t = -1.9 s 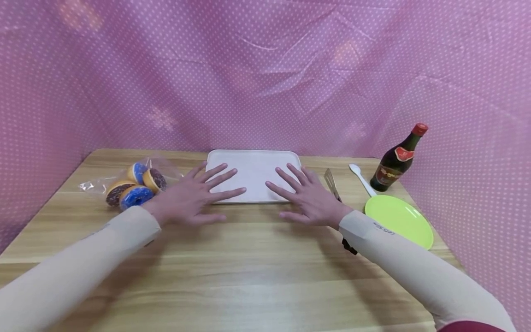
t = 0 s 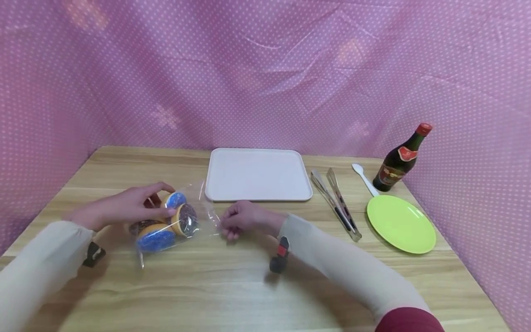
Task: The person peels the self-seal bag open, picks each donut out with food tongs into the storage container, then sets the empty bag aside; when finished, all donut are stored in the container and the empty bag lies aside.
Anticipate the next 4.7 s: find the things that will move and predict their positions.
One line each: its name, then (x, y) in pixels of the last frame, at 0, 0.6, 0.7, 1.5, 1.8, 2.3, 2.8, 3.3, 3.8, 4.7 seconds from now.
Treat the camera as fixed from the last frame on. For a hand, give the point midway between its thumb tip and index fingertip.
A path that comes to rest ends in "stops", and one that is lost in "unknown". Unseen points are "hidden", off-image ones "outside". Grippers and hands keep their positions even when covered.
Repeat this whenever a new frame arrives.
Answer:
clear self-seal bag of donuts: (174, 221) (230, 230) (235, 229) (243, 229) (246, 231) stops
chocolate sprinkled donut: (185, 220) (237, 230) (244, 230) (253, 230) (258, 232) stops
left hand: (172, 203) (227, 212) (235, 212) (257, 200) stops
right hand: (217, 228) (263, 249) (270, 250) (279, 206) (275, 198) (270, 198) (272, 198) (274, 197) (282, 198) (280, 206)

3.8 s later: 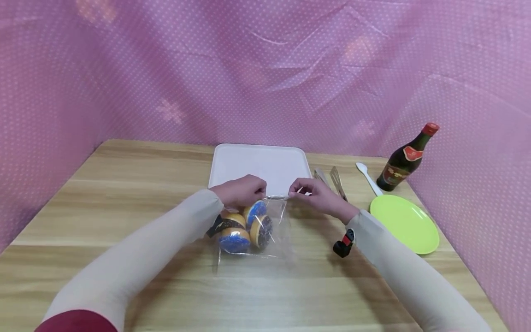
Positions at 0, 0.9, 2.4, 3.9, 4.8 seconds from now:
left hand: (258, 198) (258, 197) (257, 197) (237, 206) (239, 198)
right hand: (286, 196) (283, 204) (291, 220) (296, 229) (294, 228)

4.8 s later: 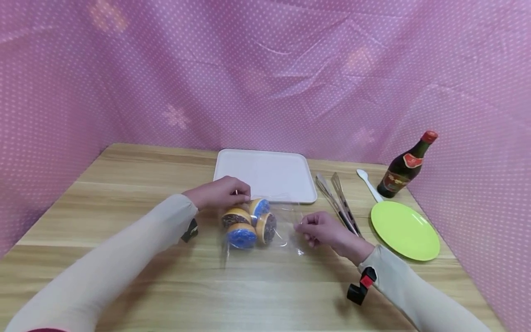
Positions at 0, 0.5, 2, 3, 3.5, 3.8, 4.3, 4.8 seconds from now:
right hand: (296, 232) (301, 241) (298, 248) (295, 249) (294, 249) (298, 258) (307, 244) (289, 204)

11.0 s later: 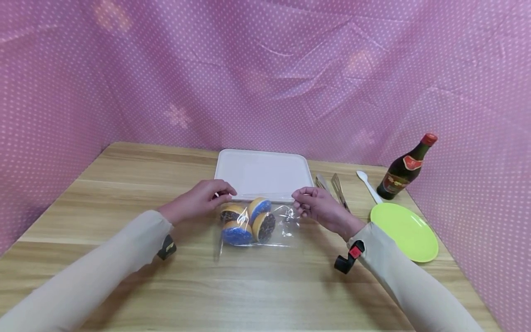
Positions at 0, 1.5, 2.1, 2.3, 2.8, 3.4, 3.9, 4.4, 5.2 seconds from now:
metal food tongs: (336, 194) (340, 208) (349, 192) (347, 188) (333, 209) (314, 212) (303, 213) (301, 217) (329, 220)
chocolate sprinkled donut: (264, 226) (264, 222) (264, 222) (264, 222) (264, 222) (264, 222) (264, 222) (263, 223) (290, 222)
right hand: (290, 197) (335, 200) (341, 193) (342, 190) (330, 210) (313, 213) (302, 215) (301, 217) (331, 222)

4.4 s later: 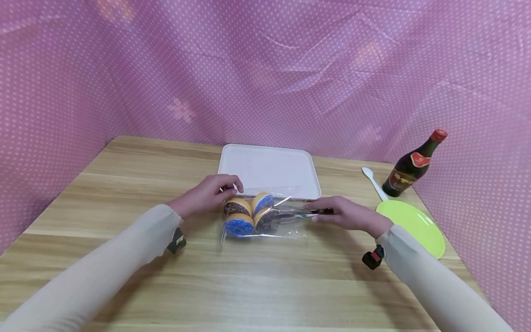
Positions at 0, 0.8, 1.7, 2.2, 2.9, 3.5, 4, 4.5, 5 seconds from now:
metal food tongs: (305, 214) (333, 217) (326, 176) (292, 168) (276, 170) (277, 168) (301, 152) (339, 176) (346, 212)
chocolate sprinkled donut: (266, 219) (294, 219) (291, 160) (259, 151) (244, 153) stops
right hand: (305, 214) (335, 219) (322, 178) (287, 171) (268, 171) (271, 169) (293, 150) (335, 177) (343, 213)

